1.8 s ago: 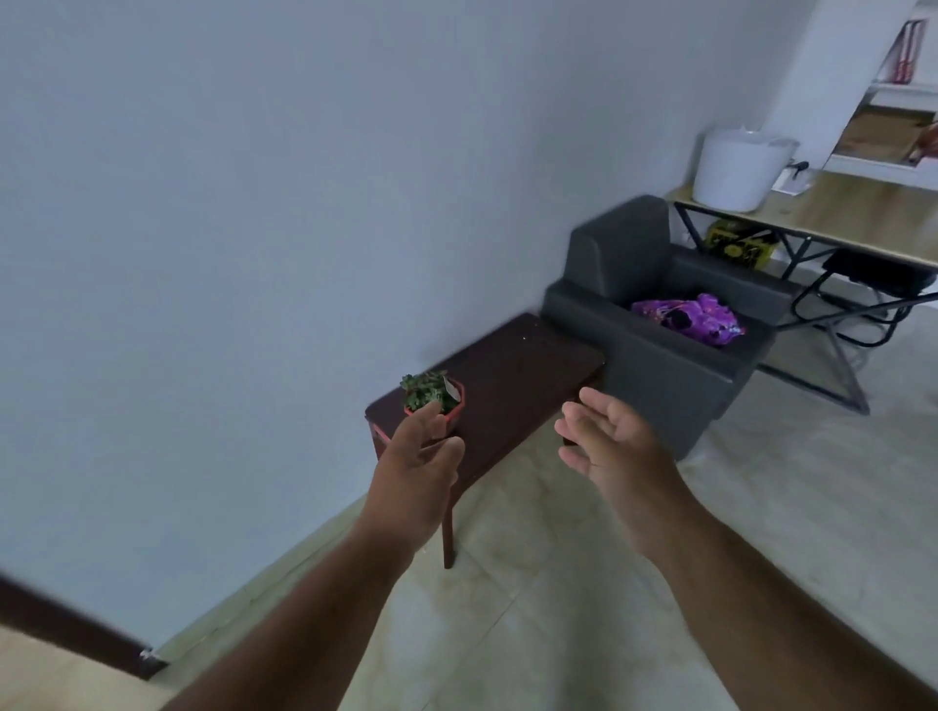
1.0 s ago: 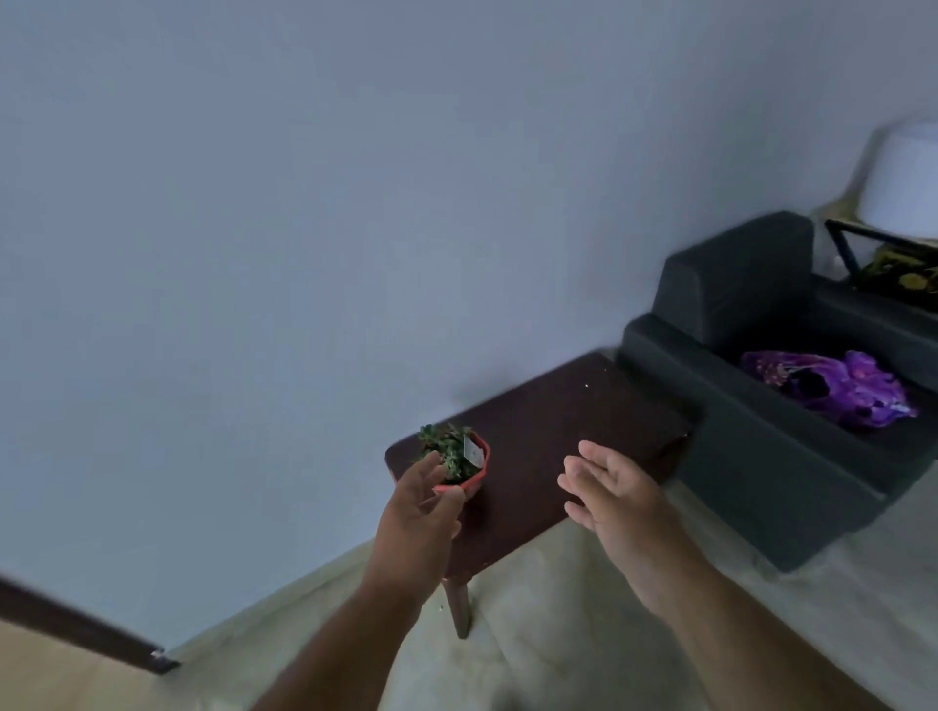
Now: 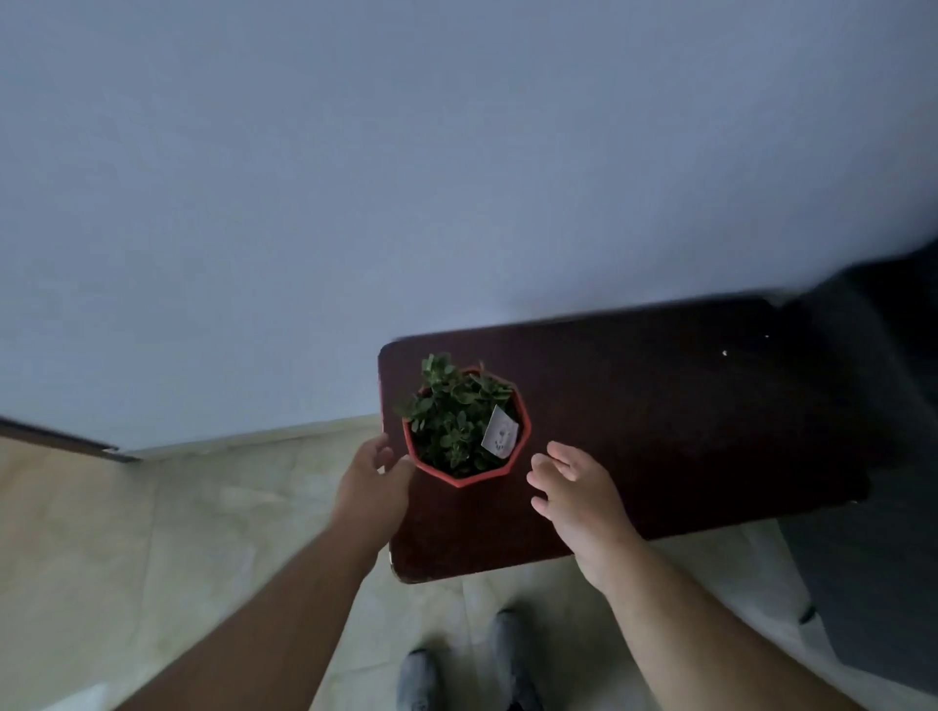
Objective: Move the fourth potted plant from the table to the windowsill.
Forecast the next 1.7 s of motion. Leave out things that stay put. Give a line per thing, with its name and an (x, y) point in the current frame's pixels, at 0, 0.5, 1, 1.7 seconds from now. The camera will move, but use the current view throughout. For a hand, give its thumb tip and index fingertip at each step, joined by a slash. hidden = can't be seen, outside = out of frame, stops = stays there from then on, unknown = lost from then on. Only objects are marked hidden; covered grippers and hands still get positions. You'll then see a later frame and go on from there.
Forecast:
leafy plant in red octagonal pot: (465, 425) (467, 425) (418, 404) outside
left hand: (412, 457)/(391, 436) (422, 451)/(419, 433) (368, 457)/(371, 431) unknown
right hand: (540, 460)/(549, 445) (512, 457)/(509, 453) (495, 433)/(489, 433) outside

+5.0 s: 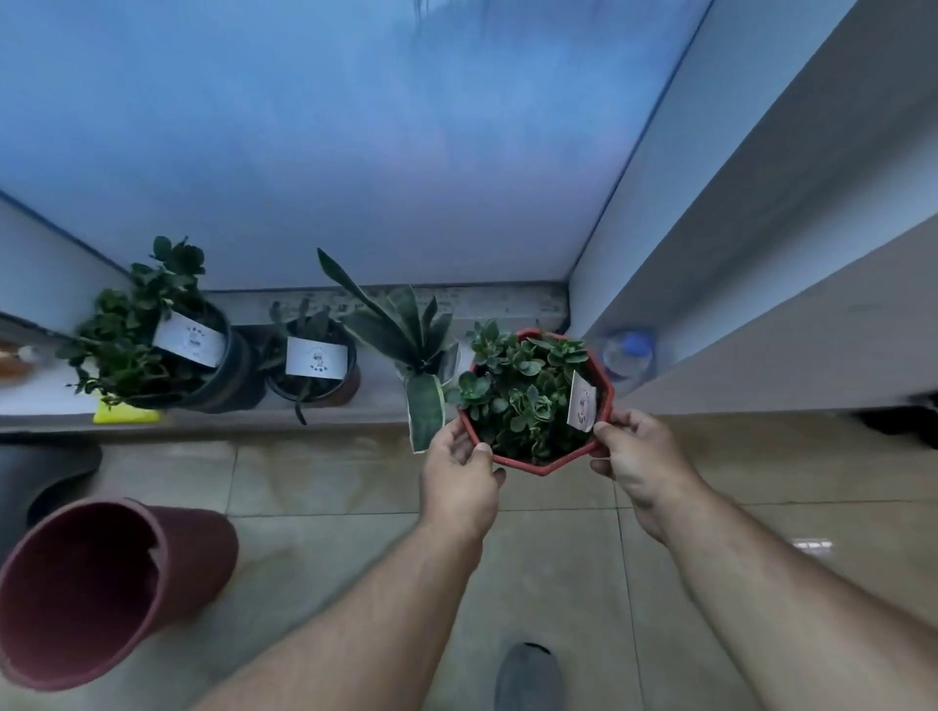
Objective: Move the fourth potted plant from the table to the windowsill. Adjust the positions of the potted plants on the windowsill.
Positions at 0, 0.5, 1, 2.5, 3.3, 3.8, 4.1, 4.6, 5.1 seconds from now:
leafy plant in red octagonal pot: (533, 400) (524, 366) (519, 353) (484, 360) stops
bushy plant in large teal pot: (176, 349) (176, 349) (176, 349) (176, 349) (176, 349) (182, 360) (190, 363) (190, 363) (181, 364)
left hand: (480, 451)/(472, 419) (486, 406)/(477, 380) (488, 389)/(479, 369) outside (90, 397)/(68, 383) (130, 392)/(123, 382) (108, 385)/(111, 367) (124, 387)/(121, 364) (130, 385)/(115, 358)
right hand: (598, 430)/(590, 426) (573, 393)/(566, 371) (572, 375)/(563, 352) (160, 390)/(203, 366) (203, 346)/(226, 324) (211, 363)/(199, 380) (198, 396)/(206, 398) (208, 391)/(201, 393) (210, 400)/(200, 388)

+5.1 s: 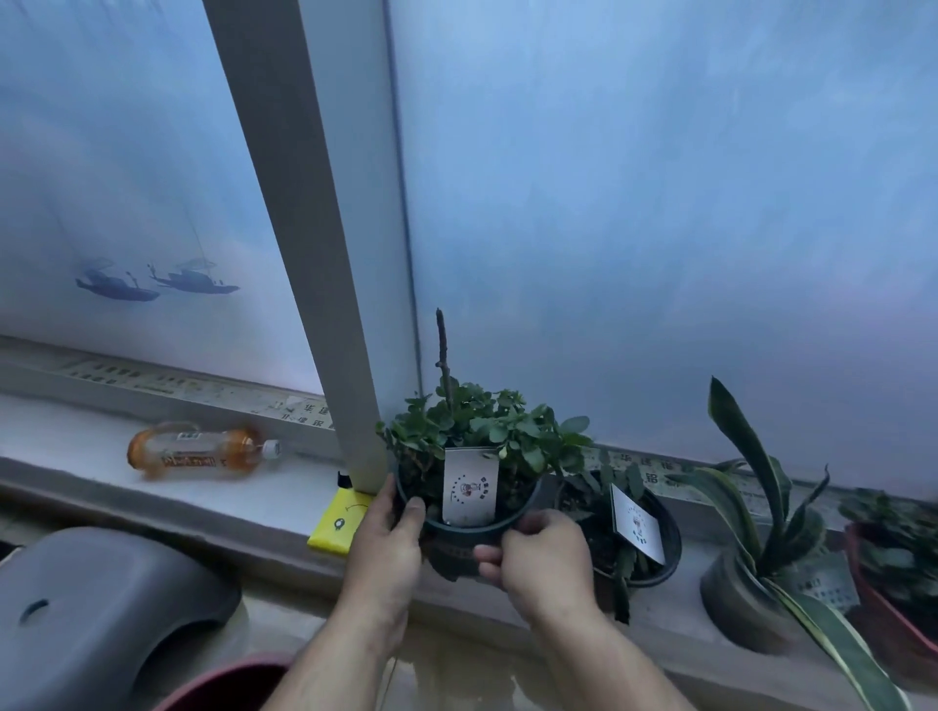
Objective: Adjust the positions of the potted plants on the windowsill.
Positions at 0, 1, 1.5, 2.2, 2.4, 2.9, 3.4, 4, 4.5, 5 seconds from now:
small cactus in dark round pot: (630, 532) (630, 532) (617, 530) (621, 532) (623, 530) (611, 522) stops
left hand: (416, 496)/(414, 460) (474, 533)/(472, 526) (588, 545)/(562, 520) (601, 566)/(573, 547) (602, 566)/(594, 536) (583, 537)/(576, 519) (726, 590)/(709, 568) (760, 598)/(742, 576) (778, 565)/(736, 553) (758, 540)/(794, 559)
right hand: (517, 540)/(507, 521) (611, 532)/(609, 538) (678, 549)/(674, 573) (667, 568)/(657, 578) (677, 554)/(668, 555) (655, 563)/(653, 567) (913, 563)/(904, 571) outside/(931, 647) (899, 589)/(922, 631) (884, 572)/(820, 566)

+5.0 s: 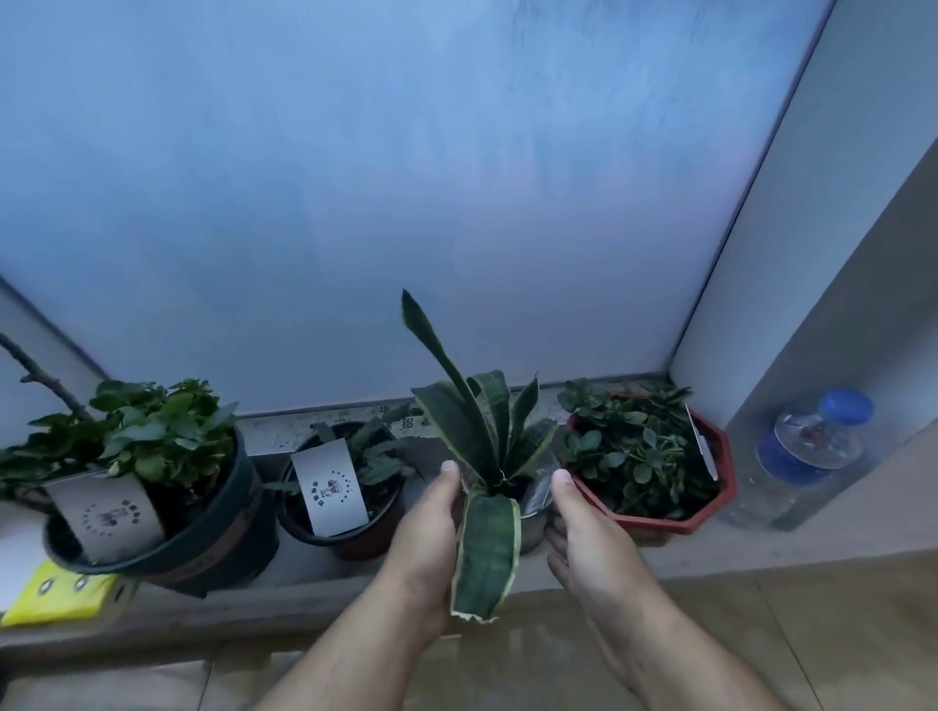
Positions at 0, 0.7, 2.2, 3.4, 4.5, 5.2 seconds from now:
left hand: (457, 467)/(497, 473) (469, 552)/(465, 544) (481, 538)/(475, 488) (622, 542)/(594, 481) (608, 501)/(604, 490) (613, 535)/(625, 496)
right hand: (554, 465)/(533, 469) (549, 463)/(544, 466) (540, 470)/(514, 481) (741, 501)/(727, 514) (712, 508)/(701, 513) (710, 514)/(703, 519)

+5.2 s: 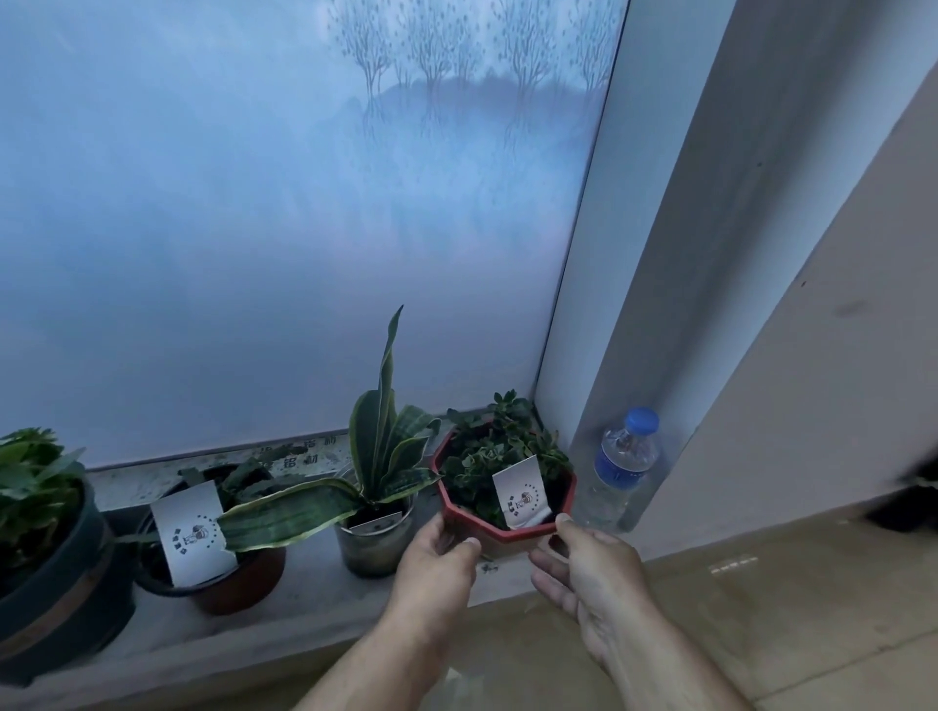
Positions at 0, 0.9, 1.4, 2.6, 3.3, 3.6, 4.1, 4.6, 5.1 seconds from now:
leafy plant in red octagonal pot: (503, 479) (485, 490) stops
left hand: (477, 547)/(486, 511) (191, 496)/(176, 457) outside outside outside outside outside outside outside
right hand: (556, 519)/(553, 525) (315, 463)/(311, 476) (55, 590)/(45, 600) outside outside outside outside outside outside

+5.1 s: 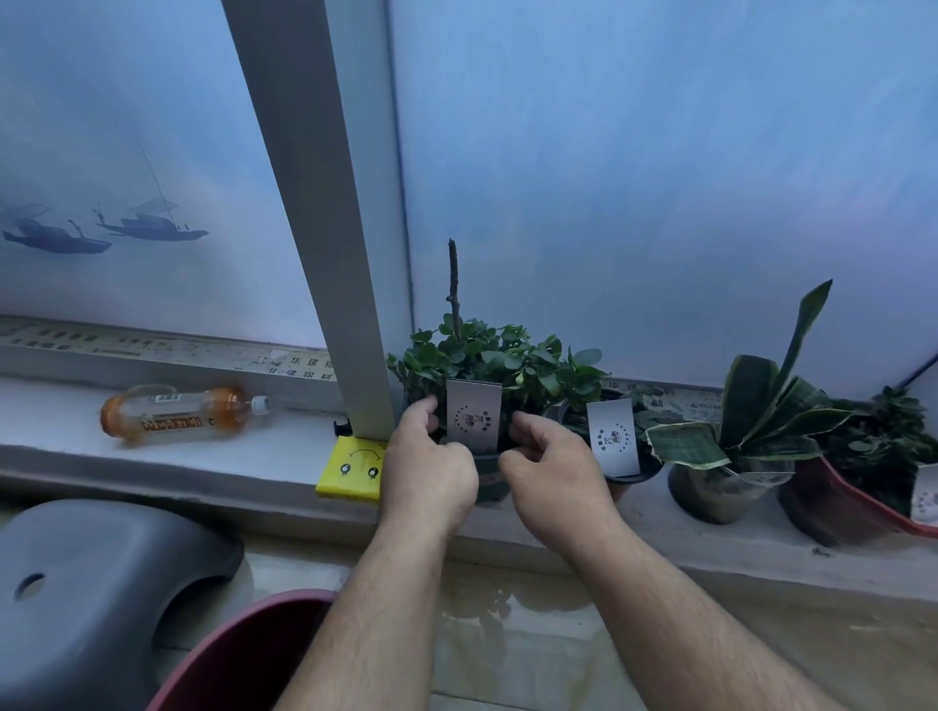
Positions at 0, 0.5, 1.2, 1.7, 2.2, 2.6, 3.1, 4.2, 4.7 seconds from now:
left hand: (448, 450)/(438, 389) (578, 489)/(590, 455) (625, 483)/(612, 428) (612, 480)/(624, 426) (609, 471)/(608, 420) (609, 455)/(597, 412) (727, 479)/(718, 436) (763, 515)/(743, 449) (756, 518)/(740, 452)
right hand: (512, 453)/(502, 407) (630, 490)/(630, 452) (643, 483)/(635, 447) (646, 489)/(622, 455) (655, 484)/(629, 450) (671, 491)/(643, 451) (858, 499)/(847, 462) (817, 498)/(805, 449) (817, 498)/(805, 448)

